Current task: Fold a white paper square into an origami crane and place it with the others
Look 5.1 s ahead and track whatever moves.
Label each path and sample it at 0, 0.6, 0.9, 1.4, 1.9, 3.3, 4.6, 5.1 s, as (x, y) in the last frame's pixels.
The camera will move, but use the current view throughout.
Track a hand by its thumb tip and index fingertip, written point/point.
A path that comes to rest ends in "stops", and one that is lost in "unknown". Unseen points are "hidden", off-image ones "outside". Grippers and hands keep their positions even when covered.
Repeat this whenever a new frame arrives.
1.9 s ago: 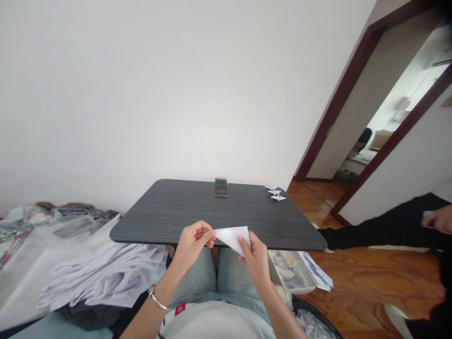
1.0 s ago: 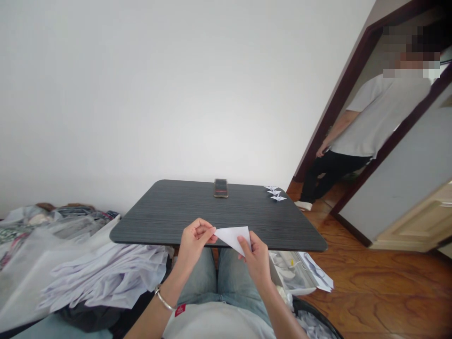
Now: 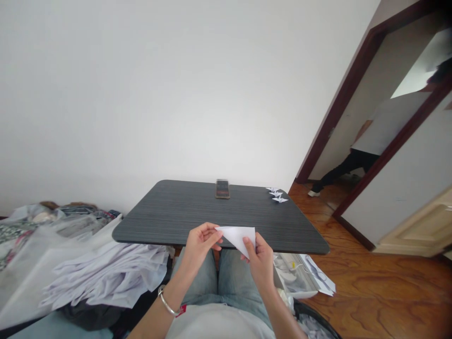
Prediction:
folded white paper triangle: (239, 237) (226, 249) (232, 261) (233, 269) (236, 269) (234, 268) (226, 250) (224, 232)
left hand: (224, 232)/(221, 231) (230, 233)/(229, 238) (239, 244)/(236, 250) (243, 253)/(240, 261) (244, 261)/(240, 267) (240, 260)/(231, 266) (223, 236)/(220, 236) (227, 238)/(217, 222)
right hand: (245, 236)/(242, 242) (236, 242)/(237, 251) (242, 238)/(238, 240) (242, 239)/(244, 249) (245, 238)/(242, 242) (242, 239)/(245, 248) (240, 243)/(237, 244) (244, 237)/(242, 236)

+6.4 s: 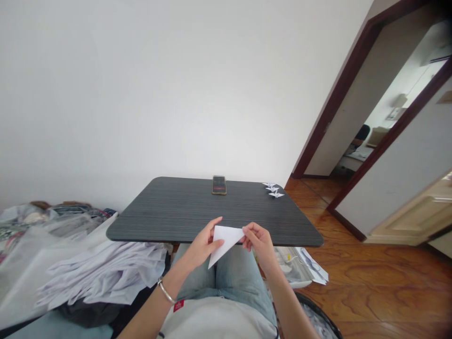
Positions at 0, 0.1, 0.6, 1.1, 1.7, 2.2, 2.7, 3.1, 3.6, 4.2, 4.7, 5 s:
folded white paper triangle: (224, 240) (225, 233) (223, 224) stops
left hand: (225, 239)/(221, 218) (221, 233)/(216, 214) (225, 253)/(231, 236) (228, 250)/(231, 230) (229, 249)/(230, 229) (229, 247)/(230, 228) (225, 246)/(229, 230) (222, 245)/(225, 229) (222, 247)/(225, 232) (221, 246)/(223, 231) (216, 244)/(218, 229) (213, 245)/(218, 229)
right hand: (242, 228)/(243, 234) (241, 228)/(243, 233) (238, 225)/(239, 226) (237, 229)/(236, 227) (241, 239)/(233, 227) (235, 243)/(229, 230) (232, 242)/(228, 231) (229, 243)/(227, 231) (229, 244)/(227, 231) (227, 244)/(225, 231) (226, 244)/(229, 230) (225, 244)/(229, 229)

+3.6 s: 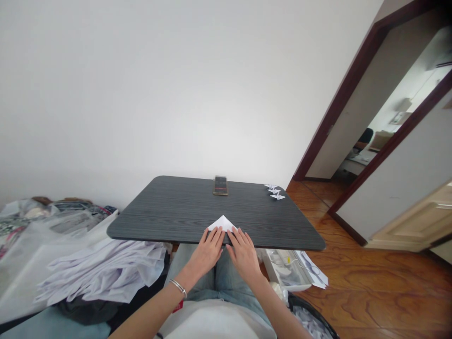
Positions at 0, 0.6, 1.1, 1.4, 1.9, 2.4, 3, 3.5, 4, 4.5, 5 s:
left hand: (222, 248)/(226, 233) (221, 247)/(224, 231) (217, 245)/(219, 229) (214, 245)/(219, 230) (213, 245)/(220, 231) (209, 243)/(214, 229) (208, 245)/(214, 230) (215, 244)/(223, 231) (204, 243)/(212, 229) (195, 242)/(203, 228) (202, 242)/(213, 229)
right hand: (230, 245)/(228, 232) (227, 245)/(226, 232) (227, 245)/(230, 231) (226, 246)/(230, 230) (220, 246)/(223, 230) (230, 244)/(234, 231) (233, 244)/(237, 231) (222, 245)/(224, 230) (222, 246)/(225, 230) unknown

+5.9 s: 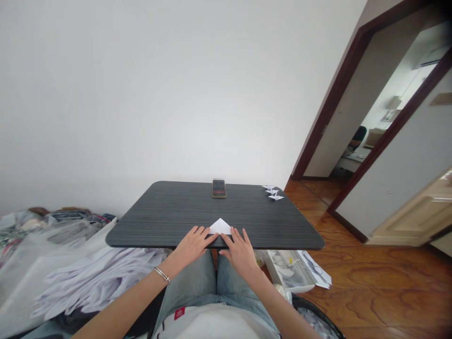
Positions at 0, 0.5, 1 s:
left hand: (208, 246)/(219, 234) (198, 247)/(209, 233) (192, 247)/(202, 233)

